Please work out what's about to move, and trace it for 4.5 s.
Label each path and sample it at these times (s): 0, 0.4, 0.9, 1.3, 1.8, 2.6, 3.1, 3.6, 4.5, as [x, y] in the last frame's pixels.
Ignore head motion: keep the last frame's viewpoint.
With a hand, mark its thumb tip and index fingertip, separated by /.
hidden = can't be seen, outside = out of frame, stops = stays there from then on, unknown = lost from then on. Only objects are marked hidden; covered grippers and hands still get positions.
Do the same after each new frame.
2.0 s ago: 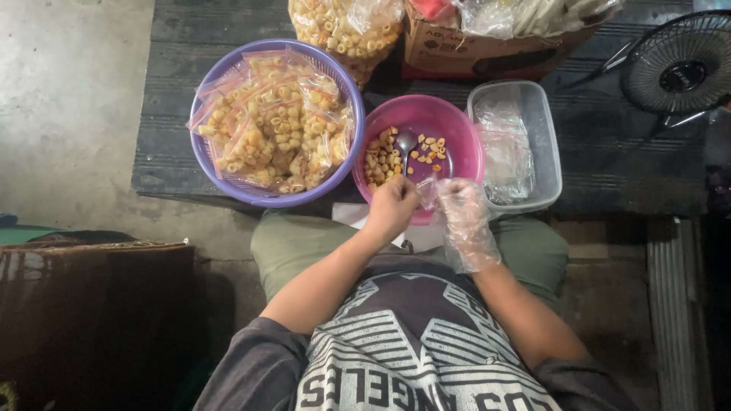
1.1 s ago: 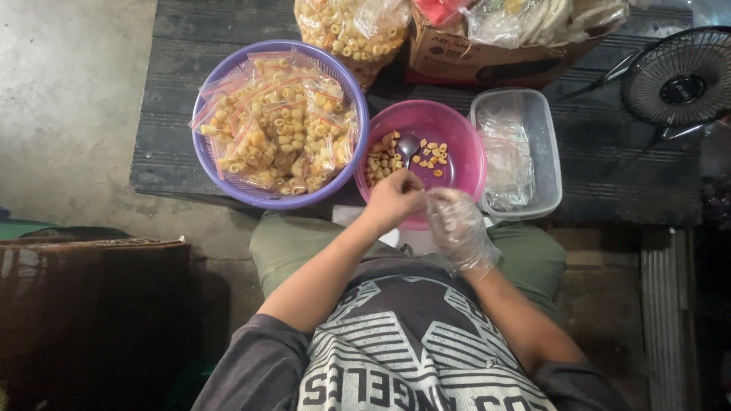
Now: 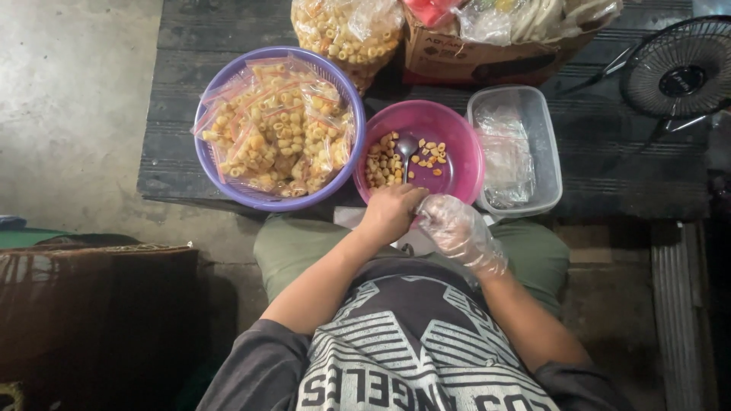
small clear zip bag: [419, 213] [417, 213] [415, 207] [390, 180] [385, 181] [388, 184] [386, 180] [403, 175] [388, 183]
metal spoon: [407, 163] [407, 163] [407, 163] [407, 163] [407, 161] [425, 150] [431, 156] [457, 153] [439, 157]
left hand: [420, 211]/[427, 198] [423, 225]/[420, 200] [418, 222]/[420, 190] [413, 186]/[391, 164] [407, 185]/[386, 167] [402, 190]/[386, 168] [406, 187]/[383, 163] [416, 187]/[397, 162] [407, 189]/[384, 167]
right hand: [439, 203]/[431, 204] [428, 207]/[427, 205] [421, 225]/[428, 219] [434, 214]/[435, 211] [420, 205]/[409, 203] [445, 146]/[437, 144] [466, 149]/[458, 154] [491, 152]/[492, 142] [453, 152]/[451, 149]

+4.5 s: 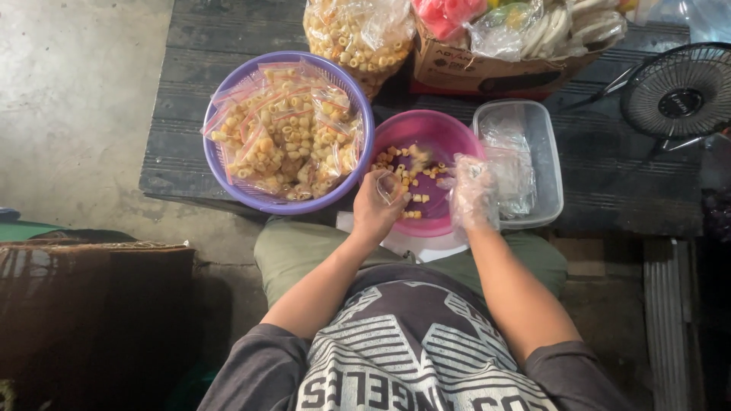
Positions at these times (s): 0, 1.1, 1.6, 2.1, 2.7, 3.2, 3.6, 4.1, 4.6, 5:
small clear zip bag: [389, 190] [387, 187] [406, 188] [407, 187] [383, 186] [384, 185] [388, 182] [411, 187] stops
metal spoon: [442, 166] [439, 168] [473, 171] [455, 174] [441, 153] [430, 165] [438, 162] [466, 179] [462, 183] [438, 190]
left hand: [408, 195]/[387, 173] [406, 196]/[387, 170] [416, 195]/[402, 170] [416, 195]/[401, 169] [398, 187]/[376, 167] [403, 187]/[380, 165] [408, 190]/[385, 165] [421, 197]/[408, 167] stops
right hand: [454, 161]/[452, 159] [468, 154]/[458, 160] [504, 171]/[501, 168] [482, 163]/[471, 165] [458, 152]/[461, 152] [457, 164]/[451, 163] [479, 160]/[465, 161] [501, 173]/[506, 169] [484, 200]/[475, 203] [456, 194]/[451, 198]

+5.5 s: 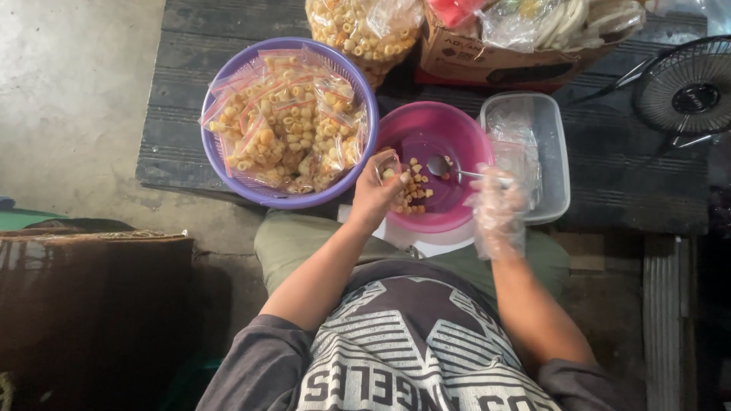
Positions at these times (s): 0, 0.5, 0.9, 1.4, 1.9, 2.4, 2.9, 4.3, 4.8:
small clear zip bag: [388, 172] [387, 175] [388, 174] [411, 179] [413, 182] [413, 182] [392, 171] [418, 183] [411, 177]
metal spoon: [461, 172] [443, 191] [444, 188] [488, 175] [480, 176] [453, 183] [458, 186] [471, 179] [433, 172]
left hand: [407, 174]/[388, 150] [407, 181]/[389, 154] [409, 180]/[388, 153] [423, 189]/[412, 157] [432, 195]/[417, 158] [429, 195]/[412, 156] [409, 177]/[390, 150] [427, 200]/[420, 161] [426, 193]/[416, 160]
right hand: [489, 174]/[484, 168] [456, 184]/[451, 180] [477, 179]/[467, 178] [531, 166]/[533, 169] [521, 187]/[519, 181] [496, 174]/[497, 171] [481, 183]/[477, 177] [484, 181]/[487, 173] [433, 182]/[431, 179]

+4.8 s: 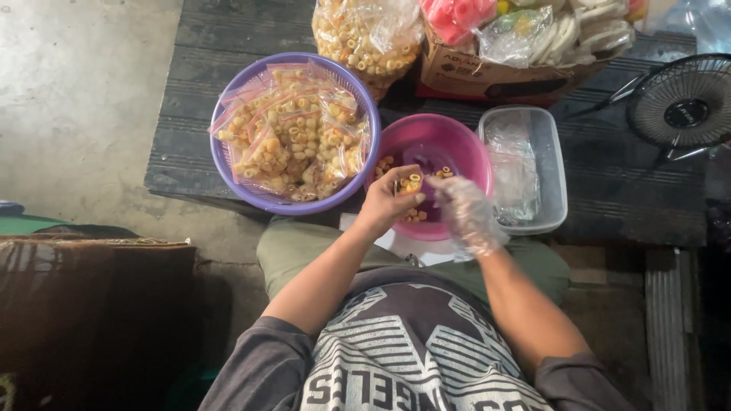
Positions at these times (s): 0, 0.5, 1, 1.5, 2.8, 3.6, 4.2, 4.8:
small clear zip bag: [410, 185] [411, 187] [426, 191] [429, 195] [434, 209] [422, 193] [393, 185] [392, 187]
metal spoon: [432, 180] [423, 168] [423, 168] [423, 168] [423, 168] [423, 168] [423, 168] [413, 175]
left hand: [425, 200]/[415, 169] [418, 205]/[413, 165] [437, 214]/[426, 202] [432, 217]/[422, 205] [440, 230]/[445, 198] [439, 213]/[435, 173] [415, 200]/[401, 168] [411, 199]/[401, 170]
right hand: [432, 191]/[430, 187] [435, 189]/[427, 168] [458, 195]/[452, 199] [439, 196]/[437, 184] [443, 193]/[442, 172] [414, 204]/[420, 181] [413, 211]/[402, 201] [411, 209]/[408, 209]

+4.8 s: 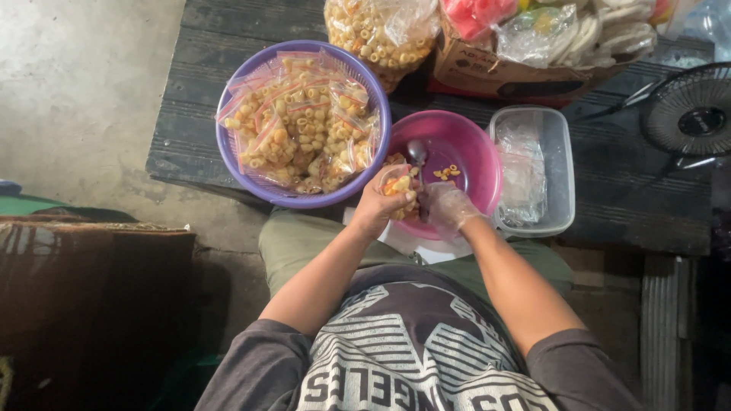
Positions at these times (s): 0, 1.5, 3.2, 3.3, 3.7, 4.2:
small clear zip bag: [399, 186] [397, 187] [419, 185] [420, 186] [415, 193] [428, 196]
metal spoon: [420, 175] [454, 169] [445, 170] [438, 173] [418, 169] [418, 169]
left hand: [417, 200]/[408, 170] [413, 196]/[399, 165] [436, 199]/[429, 174] [434, 198]/[429, 173] [430, 201]/[425, 170] [434, 214]/[434, 180]
right hand: [416, 210]/[413, 209] [471, 159]/[467, 164] [447, 183]/[447, 174] [450, 178]/[453, 172] [426, 185]/[425, 174] [430, 194]/[435, 183]

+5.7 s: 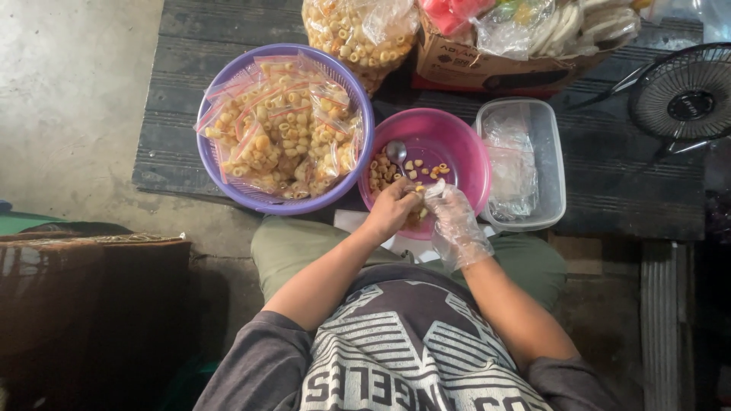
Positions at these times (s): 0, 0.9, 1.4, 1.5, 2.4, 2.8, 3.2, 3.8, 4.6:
small clear zip bag: [418, 204] [417, 206] [426, 203] [427, 199] [296, 160] hidden hidden hidden hidden
left hand: [417, 195]/[419, 195] [420, 181]/[423, 189] [429, 195]/[426, 184] [426, 194]/[424, 186] [304, 166]/[302, 171] [328, 174]/[320, 180] [373, 180]/[368, 165] [433, 182]/[434, 171] [424, 198]/[426, 188]
right hand: [420, 188]/[414, 198] [420, 195]/[419, 199] [427, 188]/[422, 188] [433, 186]/[433, 183] [455, 184]/[449, 177] [461, 176]/[449, 179] [545, 169]/[541, 168] [511, 172]/[512, 168] [507, 155]/[515, 156]

